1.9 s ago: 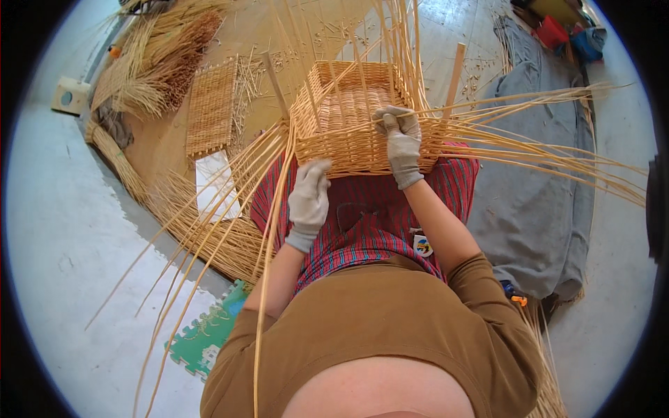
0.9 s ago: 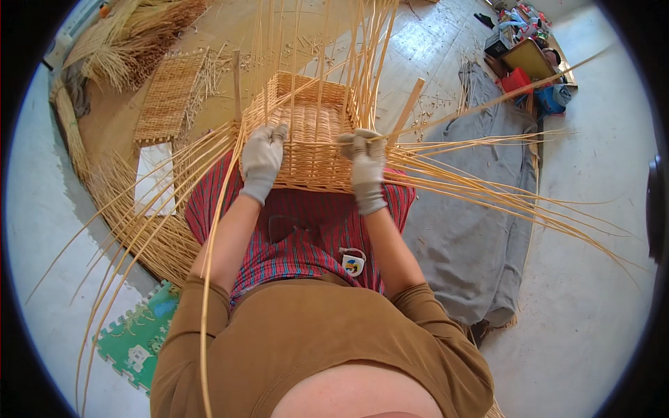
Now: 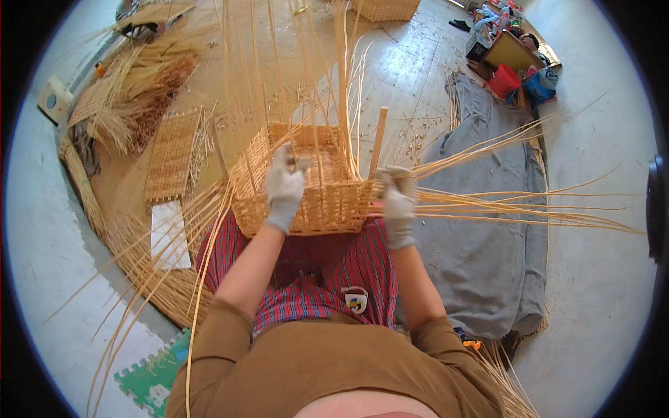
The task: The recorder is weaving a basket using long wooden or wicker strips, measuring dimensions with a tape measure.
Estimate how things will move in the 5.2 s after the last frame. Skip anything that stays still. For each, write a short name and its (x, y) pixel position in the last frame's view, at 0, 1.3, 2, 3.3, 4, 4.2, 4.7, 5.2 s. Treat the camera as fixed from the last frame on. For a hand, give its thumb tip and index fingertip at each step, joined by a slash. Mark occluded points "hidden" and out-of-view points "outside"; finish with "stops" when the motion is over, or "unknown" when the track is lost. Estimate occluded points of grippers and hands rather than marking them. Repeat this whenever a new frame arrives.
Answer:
left hand: (314, 155)/(301, 150) (363, 200)/(366, 168) (382, 134)/(375, 118) (265, 192)/(263, 182) (249, 198)/(247, 192) (298, 184)/(295, 187) (323, 203)/(335, 171) (303, 217)/(300, 198)
right hand: (377, 175)/(380, 170) (372, 175)/(382, 156) (361, 172)/(375, 172) (325, 178)/(323, 176) (342, 194)/(343, 187) (335, 176)/(339, 164) (355, 155)/(354, 137) (284, 183)/(288, 167)

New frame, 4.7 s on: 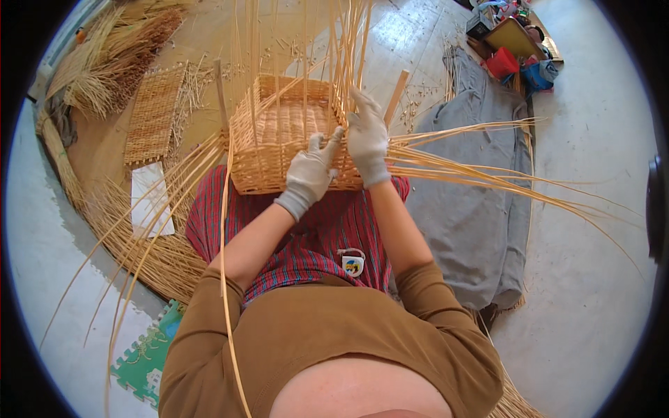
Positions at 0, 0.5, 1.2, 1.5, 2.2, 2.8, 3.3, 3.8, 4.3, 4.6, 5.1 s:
partly woven rectangular wicker basket: (293, 136) (299, 134) (304, 138) (308, 140) (297, 135) (301, 135) (305, 134) (295, 135) stops
left hand: (323, 164)/(338, 131) (301, 178)/(299, 157) (238, 173)/(221, 147) (235, 173)/(226, 145) (273, 137)/(278, 132) (276, 118)/(275, 117) (331, 138)/(331, 112) (340, 160)/(350, 136) (234, 165)/(228, 149) (255, 148)/(241, 116) (254, 142)/(230, 120)
right hand: (362, 116)/(364, 99) (285, 141)/(290, 124) (240, 97)/(270, 90) (249, 90)/(262, 74) (293, 103)/(289, 81) (342, 139)/(347, 138) (382, 129)/(400, 110) (389, 141)/(402, 122) (239, 212)/(230, 205) (329, 143)/(325, 139) (320, 137)/(325, 121)

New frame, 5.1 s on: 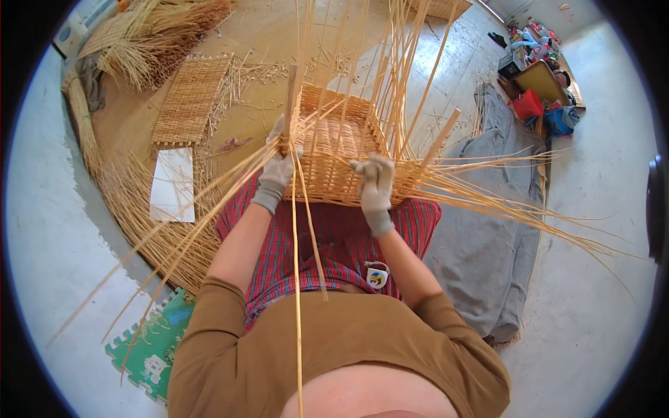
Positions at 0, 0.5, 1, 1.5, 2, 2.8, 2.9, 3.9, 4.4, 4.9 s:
left hand: (300, 148)/(280, 122) (343, 144)/(341, 148) (364, 173)/(380, 144) (328, 184)/(331, 162) (277, 167)/(280, 148) (281, 175)/(270, 148) (282, 175)/(270, 145) (341, 174)/(361, 147) (384, 175)/(403, 151) (391, 151)/(396, 142)
right hand: (370, 157)/(376, 142) (374, 128)/(380, 114) (409, 123)/(418, 105) (330, 143)/(340, 126) (301, 106)/(314, 101) (335, 108)/(331, 99) (327, 119)/(322, 113) (390, 134)/(395, 117) (436, 115)/(446, 102) (387, 156)/(392, 138)

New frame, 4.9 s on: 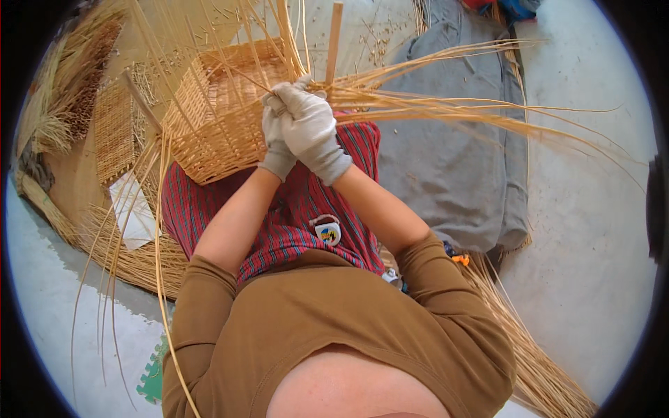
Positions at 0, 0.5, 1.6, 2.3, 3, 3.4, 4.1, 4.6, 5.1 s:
partly woven rectangular wicker basket: (235, 110) (245, 105) (232, 111) (236, 105) (245, 101) (234, 109) (231, 109) (234, 110) (237, 106)
left hand: (289, 85)/(296, 72) (331, 26)/outside (169, 141)/(173, 121) (184, 158)/(183, 141) (181, 151)/(182, 134) (173, 152)/(176, 128) (195, 141)/(189, 125) (198, 145)/(187, 135) (232, 108)/(217, 88)
right hand: (283, 94)/(279, 72) (327, 77)/(340, 74) (162, 190)/(154, 186) (163, 194)/(150, 179) (169, 181)/(170, 171) (161, 195)/(169, 188) (209, 99)/(204, 81) (297, 110)/(295, 102) (298, 81)/(308, 60)

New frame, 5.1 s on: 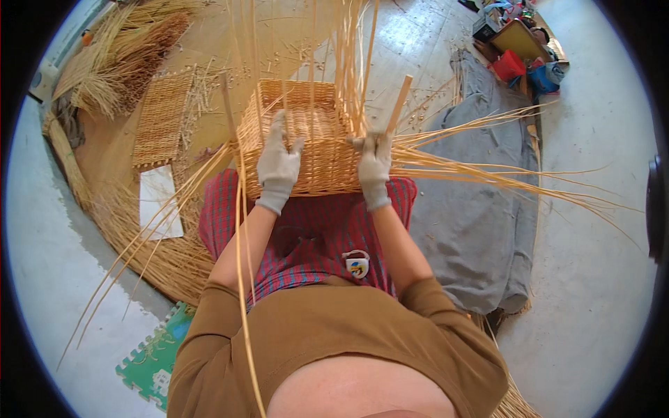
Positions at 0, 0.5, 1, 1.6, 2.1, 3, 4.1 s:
left hand: (298, 139)/(289, 116) (338, 160)/(345, 136) (237, 155)/(226, 145) (272, 171)/(279, 135) (318, 164)/(326, 135) (314, 146)/(310, 118) (262, 153)/(241, 132)
right hand: (360, 132)/(371, 116) (414, 163)/(423, 149) (276, 179)/(276, 164) (293, 100)/(288, 76) (347, 97)/(351, 69) (340, 137)/(347, 138) (271, 180)/(263, 172)

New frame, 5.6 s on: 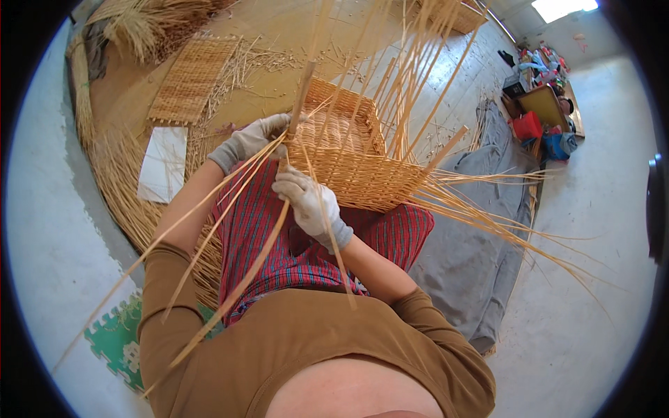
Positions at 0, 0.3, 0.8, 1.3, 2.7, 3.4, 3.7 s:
left hand: (288, 152)/(296, 127) (300, 150)/(298, 130) (300, 144)/(295, 129) (301, 160)/(297, 147) (285, 156)/(286, 142) (272, 145)/(274, 135) (266, 145)/(270, 133)
right hand: (287, 198)/(283, 190) (334, 136)/(335, 118) (339, 108)/(355, 84) (375, 164)/(376, 158) (320, 120)/(335, 107) (293, 94)/(323, 91) (286, 107)/(301, 85)

